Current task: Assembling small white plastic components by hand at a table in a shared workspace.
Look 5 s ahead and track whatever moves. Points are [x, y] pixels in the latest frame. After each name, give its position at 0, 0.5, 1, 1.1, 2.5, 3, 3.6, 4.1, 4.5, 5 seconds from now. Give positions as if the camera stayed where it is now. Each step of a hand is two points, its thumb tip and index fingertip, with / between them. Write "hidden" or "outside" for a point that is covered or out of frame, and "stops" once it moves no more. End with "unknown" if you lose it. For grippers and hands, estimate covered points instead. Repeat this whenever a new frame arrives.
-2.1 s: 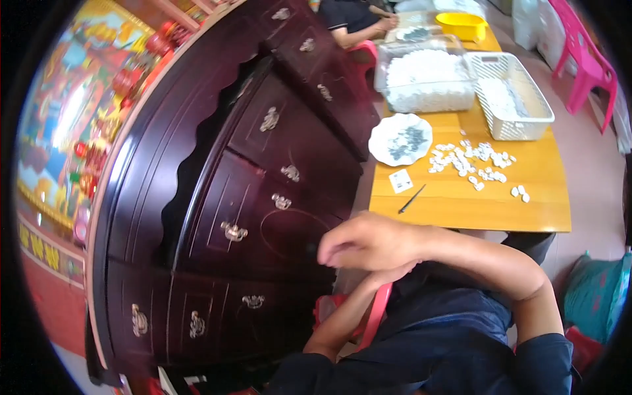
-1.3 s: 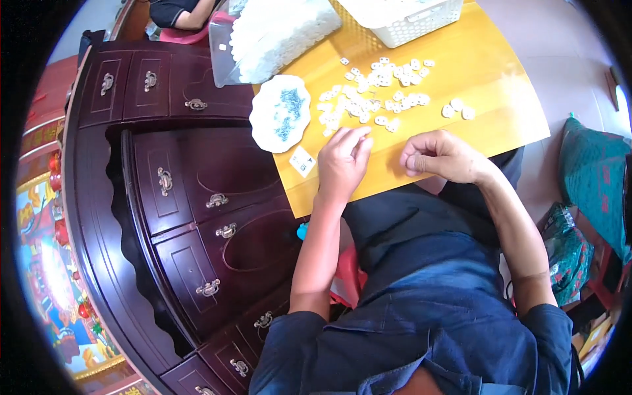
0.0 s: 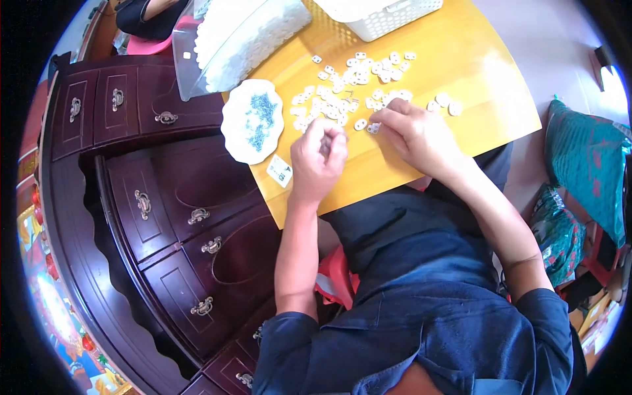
left hand: [339, 136]/[337, 139] [355, 165]/[357, 161] [369, 151]/[368, 148] [371, 148]/[370, 146] [372, 141]/[367, 128] [374, 139]/[371, 127] [374, 138]/[369, 121] [321, 142]/[319, 132] [357, 132]/[355, 119] [352, 128]/[347, 122]
right hand: [385, 132]/[381, 122] [386, 130]/[390, 127] [389, 132]/[391, 129] [389, 135]/[389, 132] [392, 141]/[391, 134] [389, 139]/[394, 135] [393, 135]/[399, 134] [393, 135]/[393, 129] stops

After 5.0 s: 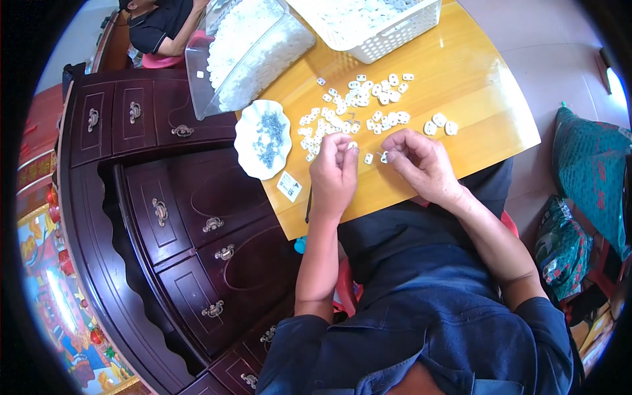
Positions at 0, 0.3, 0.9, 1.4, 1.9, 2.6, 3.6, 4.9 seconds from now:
oval white plastic shell: [353, 146] [354, 154] [365, 162] [360, 154] [368, 155] [373, 157] [381, 156] [389, 153]
left hand: [354, 147]/[349, 142] [358, 158]/[354, 145] [359, 161]/[360, 152] [361, 155]/[360, 142] [367, 159]/[366, 143] [368, 162]/[372, 146] [384, 164]/[383, 146] [394, 158]/[389, 139]
right hand: [390, 155]/[389, 149] [391, 155]/[388, 148] [392, 158]/[391, 152] [391, 158]/[390, 151] [391, 160]/[388, 152] [390, 161]/[389, 154] [391, 156]/[390, 145] [397, 147]/[396, 137]

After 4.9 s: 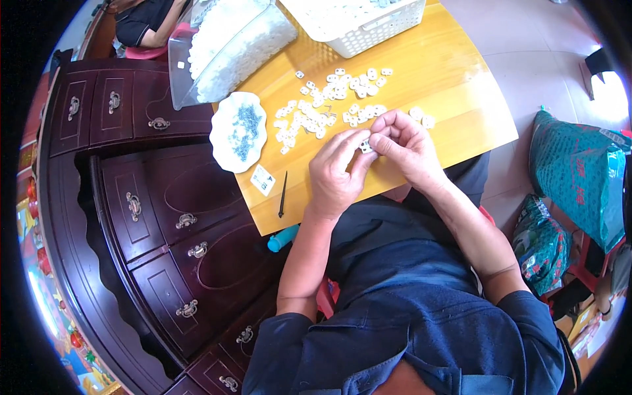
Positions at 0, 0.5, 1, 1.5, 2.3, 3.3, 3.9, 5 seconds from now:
oval white plastic shell: [365, 145] [365, 147] [380, 128] [424, 96] stops
left hand: [371, 150]/[366, 131] [370, 149]/[366, 135] [351, 147]/[346, 130] [336, 121]/[334, 118] [334, 117]/[333, 116] [323, 151]/[320, 150] [331, 161]/[328, 160] [376, 161]/[374, 158]
right hand: [374, 138]/[373, 130] [373, 140]/[374, 134] [389, 124]/[387, 117] [429, 92]/[429, 88] [380, 118]/[378, 112] [372, 118]/[372, 111] [368, 125]/[371, 122] [386, 156]/[385, 165]

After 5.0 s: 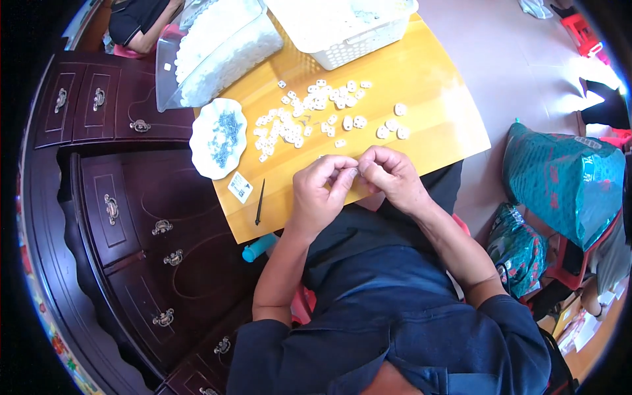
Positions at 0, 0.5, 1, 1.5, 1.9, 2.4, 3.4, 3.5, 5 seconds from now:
small white plastic insert: hidden [355, 166] [353, 168] [352, 169] [352, 169] [351, 170] [358, 165] [359, 166] [374, 144]
left hand: [352, 169]/[351, 166] [344, 162]/[343, 164] [343, 163]/[341, 163] [341, 166]/[340, 167] [341, 166]/[339, 166] [342, 166]/[340, 167] [347, 168]/[350, 148] [349, 169]/[352, 149] [348, 128]/[343, 118]
right hand: [362, 164]/[361, 173] [360, 162]/[352, 168] [357, 166]/[351, 172] [357, 166]/[351, 172] [356, 167]/[350, 173] [356, 167]/[349, 172] [364, 158]/[359, 169] [364, 159]/[360, 171] [383, 141]/[377, 146]

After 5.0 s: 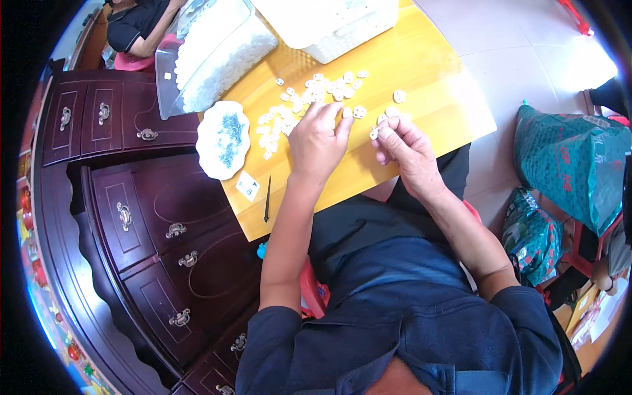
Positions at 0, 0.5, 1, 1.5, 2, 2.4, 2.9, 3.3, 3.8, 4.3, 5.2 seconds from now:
small white plastic insert: [374, 133] [374, 134] [362, 149] [361, 153] [361, 154] hidden hidden hidden hidden hidden hidden
oval white plastic shell: [347, 113] [345, 109] [343, 141] [350, 144] [357, 149] [358, 150] [361, 152] [361, 153] [363, 152] [409, 108] [405, 107]
oval white plastic shell: [359, 113] [359, 113] [359, 113] [359, 113] [359, 113] [359, 113] [359, 113] [359, 113] [359, 113] [362, 110] [370, 133]
left hand: [348, 120]/[343, 110] [345, 122]/[342, 118] [340, 143]/[344, 130] [346, 147]/[349, 134] [352, 151]/[356, 140] [358, 156]/[357, 139] [365, 159]/[361, 140] [363, 158]/[362, 140] [366, 156]/[363, 140] [363, 122]/[363, 106] [365, 133]/[367, 125]
right hand: [384, 130]/[378, 135] [383, 130]/[377, 136] [369, 145]/[366, 150] [367, 148]/[366, 153] [368, 148]/[363, 151] [367, 147]/[361, 150] [371, 144]/[365, 152] [370, 145]/[364, 158] [370, 145]/[367, 156] [417, 105]/[419, 104] [374, 139]/[375, 133]

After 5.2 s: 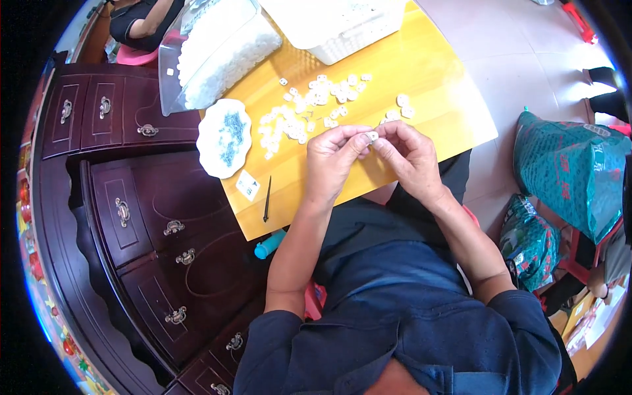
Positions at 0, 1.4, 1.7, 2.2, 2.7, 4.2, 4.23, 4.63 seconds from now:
left hand: [367, 136]/[369, 129] [359, 159]/[359, 154] [329, 138]/[328, 131] [321, 118]/[317, 120] [334, 138]/[334, 135] [356, 144]/[358, 146] stops
right hand: [376, 143]/[377, 136] [369, 151]/[363, 155] [370, 154]/[370, 150] stops

